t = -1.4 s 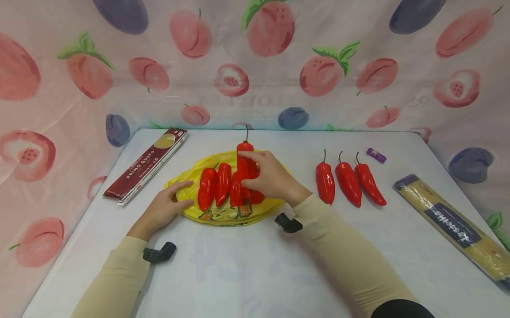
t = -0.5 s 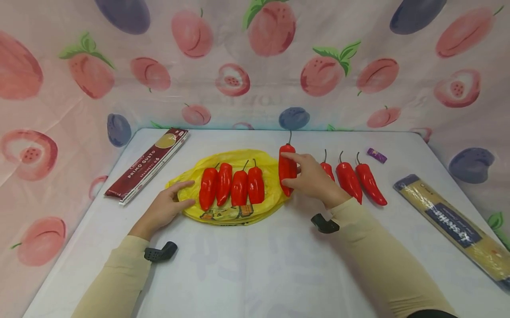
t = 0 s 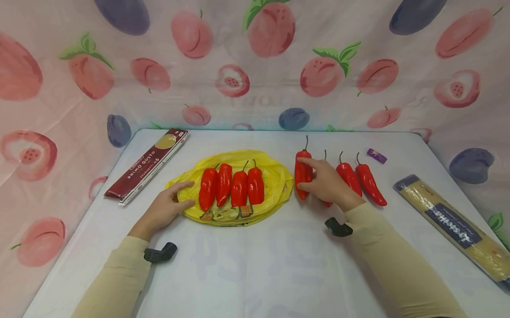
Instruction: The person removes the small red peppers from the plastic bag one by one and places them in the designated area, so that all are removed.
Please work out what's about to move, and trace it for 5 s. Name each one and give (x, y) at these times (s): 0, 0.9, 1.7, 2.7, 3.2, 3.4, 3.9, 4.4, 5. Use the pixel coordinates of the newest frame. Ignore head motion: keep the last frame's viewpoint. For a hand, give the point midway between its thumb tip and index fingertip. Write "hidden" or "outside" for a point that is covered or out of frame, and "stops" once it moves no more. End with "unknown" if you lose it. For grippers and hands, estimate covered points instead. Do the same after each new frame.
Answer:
right hand: (300, 172) (301, 179) (299, 181) (302, 182) (303, 170) (298, 169) (281, 173) (260, 179) (250, 184)

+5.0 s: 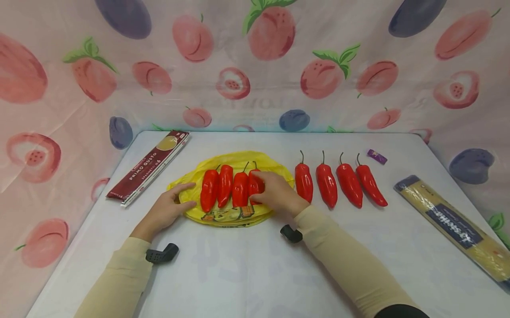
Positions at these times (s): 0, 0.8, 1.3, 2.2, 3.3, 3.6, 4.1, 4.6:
red pepper: (256, 186) (256, 184) (258, 183) (263, 171) (336, 181) (356, 192) (378, 205) (379, 213)
right hand: (251, 185) (251, 187) (254, 182) (258, 170) (331, 178) (350, 188) (372, 200) (372, 208)

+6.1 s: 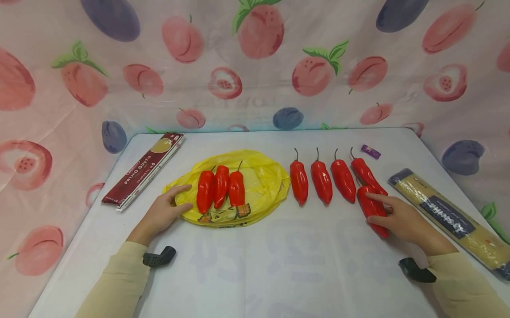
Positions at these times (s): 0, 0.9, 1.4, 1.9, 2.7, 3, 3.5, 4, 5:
red pepper: (237, 189) (237, 189) (237, 189) (237, 189) (237, 189) (237, 189) (239, 186) (241, 187) (249, 170)
right hand: (367, 208) (369, 189) (307, 178) (258, 179) (233, 187) (233, 189) (233, 189) (235, 187) (243, 167)

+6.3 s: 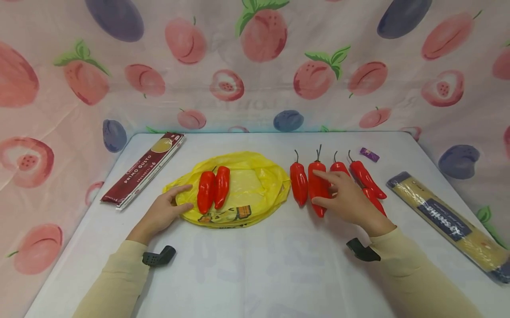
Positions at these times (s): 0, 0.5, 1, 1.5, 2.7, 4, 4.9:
red pepper: (318, 188) (338, 205) (344, 216) (345, 222) stops
right hand: (314, 186) (334, 202) (340, 213) (340, 218) (351, 213) (251, 190) (219, 191)

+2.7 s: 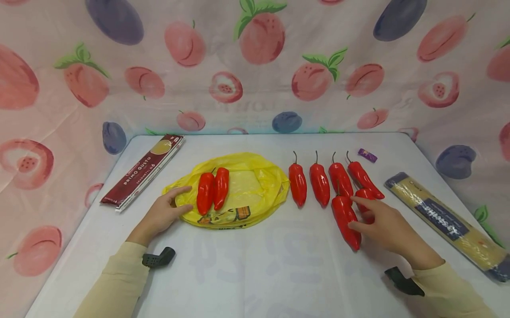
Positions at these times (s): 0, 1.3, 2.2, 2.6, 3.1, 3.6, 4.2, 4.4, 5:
stemless red pepper: (221, 188) (221, 188) (221, 185) (222, 186) (221, 186) (227, 184) (236, 177) (239, 173) (261, 166)
right hand: (350, 213) (250, 190) (218, 192) (217, 189) (215, 191) (223, 191) (231, 184) (234, 180) (255, 175)

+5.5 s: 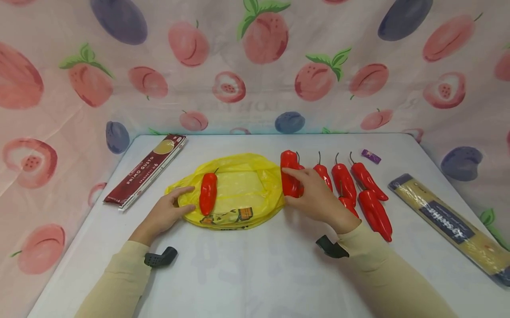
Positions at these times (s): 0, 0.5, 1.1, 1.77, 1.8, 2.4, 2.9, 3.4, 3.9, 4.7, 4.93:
stemless red pepper: (291, 175) (311, 191) (319, 207) (318, 216) stops
right hand: (285, 185) (307, 199) (314, 215) (313, 225) (313, 225) (315, 228) (318, 214) (269, 196) (227, 192) (199, 195) (198, 195)

